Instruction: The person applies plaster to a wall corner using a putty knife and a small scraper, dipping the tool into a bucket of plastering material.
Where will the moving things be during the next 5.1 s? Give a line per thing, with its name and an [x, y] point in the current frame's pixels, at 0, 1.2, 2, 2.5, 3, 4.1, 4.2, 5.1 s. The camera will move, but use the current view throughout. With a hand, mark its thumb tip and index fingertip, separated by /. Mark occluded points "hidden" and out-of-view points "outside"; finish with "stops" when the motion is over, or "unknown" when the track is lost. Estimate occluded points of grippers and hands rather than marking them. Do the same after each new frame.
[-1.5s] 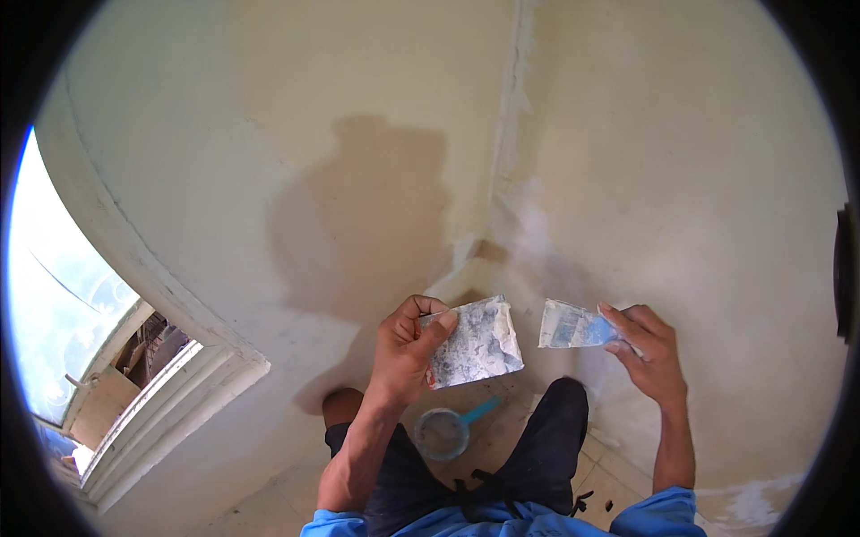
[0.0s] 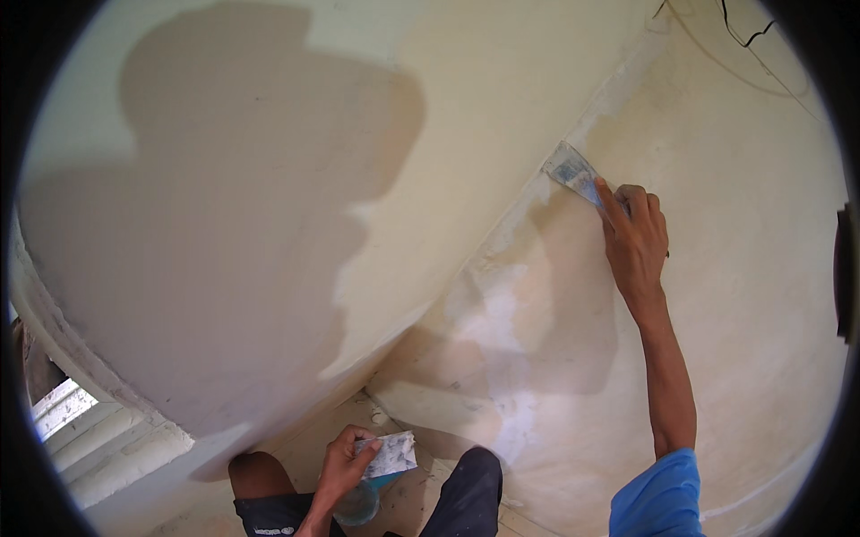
putty knife with dark handle: [591, 192] [568, 203] [576, 202] [577, 194] [557, 184] [435, 391] [425, 395] [381, 419]
small rectangular metal scraper: [387, 454] [389, 456] [389, 455] [385, 454] [387, 454] [451, 485] [448, 487] [408, 491]
left hand: [377, 445]/[371, 443] [379, 447]/[372, 446] [377, 447]/[371, 445] [375, 446]/[369, 444] [376, 446]/[370, 444] [437, 463]/[436, 461] [434, 465]/[434, 464] [396, 473]/[398, 474]
right hand: [610, 211]/[601, 180] [584, 224]/[574, 193] [598, 224]/[587, 189] [600, 215]/[584, 184] [583, 210]/[565, 179] [447, 410]/[433, 389] [448, 398]/[443, 372] [468, 252]/[488, 196]

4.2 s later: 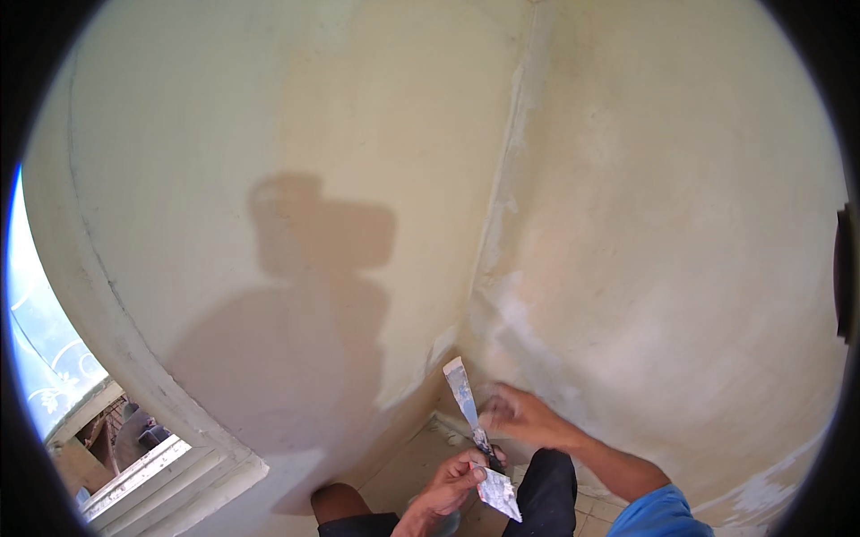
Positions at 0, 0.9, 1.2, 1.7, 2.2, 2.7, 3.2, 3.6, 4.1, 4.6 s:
putty knife with dark handle: [470, 412] [441, 438] [448, 442] [443, 431] [511, 400] [525, 447] [512, 461] [529, 439] [530, 457] [595, 360]
small rectangular metal scraper: [497, 491] [469, 500] [473, 500] [476, 495] [461, 473] [443, 453] [463, 439] [460, 452] [456, 437] [433, 431]
left hand: [482, 473]/[484, 473] [458, 484]/[460, 486] [462, 488]/[465, 487] [464, 480]/[464, 481] [442, 459]/[446, 461] [419, 446]/[417, 446] [444, 455]/[447, 455] [438, 447]/[435, 446] [434, 445]/[425, 441] [415, 444]/[413, 435]
right hand: [489, 413]/[484, 390] [485, 281]/[489, 228] [496, 201]/[506, 149] [498, 387]/[488, 363] [504, 419]/[494, 401] [531, 455]/[520, 441] [529, 468]/[522, 484] [539, 450]/[531, 430] [544, 461]/[532, 467] [600, 388]/[590, 380]

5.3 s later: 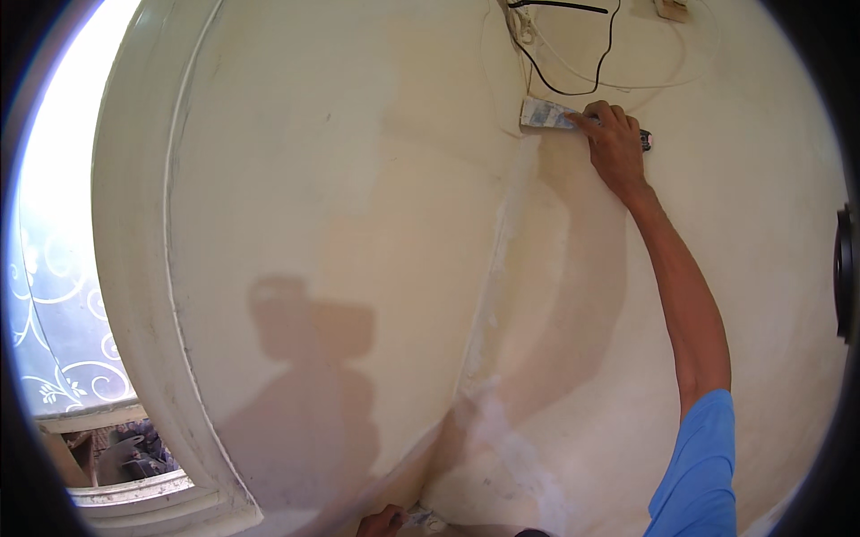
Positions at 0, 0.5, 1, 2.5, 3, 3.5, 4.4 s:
putty knife with dark handle: [570, 119] [577, 119] [567, 101] [559, 411] [545, 473] [536, 504] [603, 152]
small rectangular metal scraper: [419, 516] [421, 520] [421, 517] [447, 504] [455, 496] [476, 483] [415, 458]
left hand: [399, 518]/[399, 511] [402, 522]/[402, 515] [403, 518]/[402, 512] [424, 493]/[424, 493] [425, 483]/[423, 480] [453, 500]/[445, 501] [399, 475]/[395, 469]
right hand: [596, 133]/[571, 116] [601, 127]/[578, 111] [586, 122]/[574, 107] [569, 425]/[552, 407] [572, 469]/[554, 462] [556, 507]/[536, 504] [631, 169]/[602, 145]

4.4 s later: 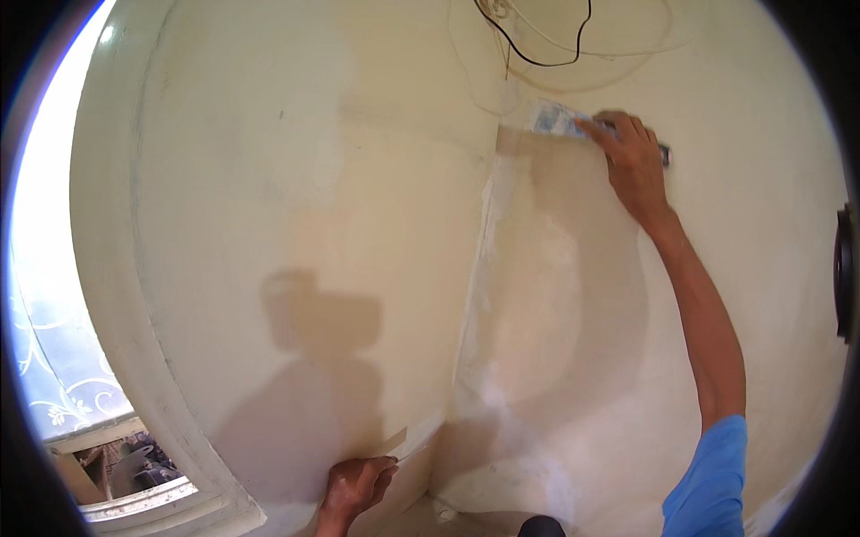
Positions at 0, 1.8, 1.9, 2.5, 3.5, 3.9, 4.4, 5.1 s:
putty knife with dark handle: [585, 129] [557, 88] [554, 87] [536, 104] [531, 282] [505, 463] [540, 470] [523, 493]
small rectangular metal scraper: [407, 452] [409, 453] [410, 453] [407, 454] [410, 453] [443, 477] [433, 468] [446, 474]
left hand: [393, 470]/[388, 465] [400, 459]/[396, 457] [400, 459]/[395, 457] [395, 461]/[391, 460] [400, 460]/[396, 458] [420, 461]/[420, 459] [405, 465]/[400, 462] [427, 490]/[428, 488]
right hand: [616, 145]/[583, 122] [587, 92]/[563, 77] [580, 93]/[558, 78] [543, 113]/[546, 107] [539, 288]/[543, 275] [517, 465]/[502, 452] [553, 478]/[538, 473] [539, 496]/[524, 495]

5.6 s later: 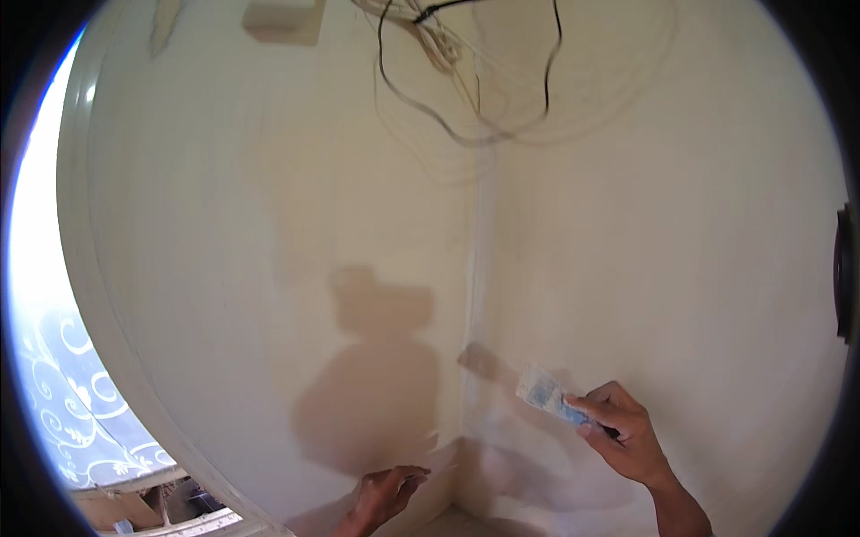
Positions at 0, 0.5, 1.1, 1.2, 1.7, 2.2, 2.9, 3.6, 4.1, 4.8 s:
putty knife with dark handle: [572, 412] [577, 132] [569, 106] [566, 103] [562, 98] [553, 81] [633, 350] outside outside outside
small rectangular metal scraper: [433, 469] outside hidden hidden hidden hidden outside outside outside outside
left hand: [422, 480]/[417, 473] outside outside outside outside outside outside outside outside outside
right hand: [589, 428]/[573, 398] [614, 151]/[584, 121] [594, 122]/[564, 96] [594, 119]/[562, 93] [598, 114]/[560, 85] [582, 95]/[555, 75] [650, 384]/[623, 362] outside outside outside

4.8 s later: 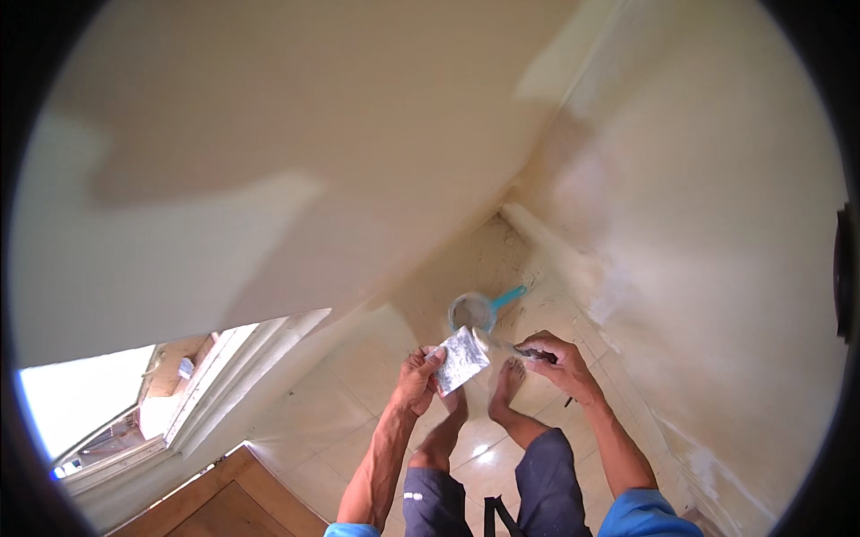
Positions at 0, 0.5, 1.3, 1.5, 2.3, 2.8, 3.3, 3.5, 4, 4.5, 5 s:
putty knife with dark handle: [512, 349] [721, 384] hidden hidden hidden hidden hidden hidden hidden hidden hidden
small rectangular metal scraper: [458, 360] [499, 480] hidden outside [402, 511] [400, 485] [403, 477] [396, 481] [390, 483] [400, 471] [395, 478]
left hand: [440, 352]/[442, 355] [432, 467]/[413, 439] unknown
right hand: [528, 364]/[519, 350] [743, 393]/[740, 389] unknown

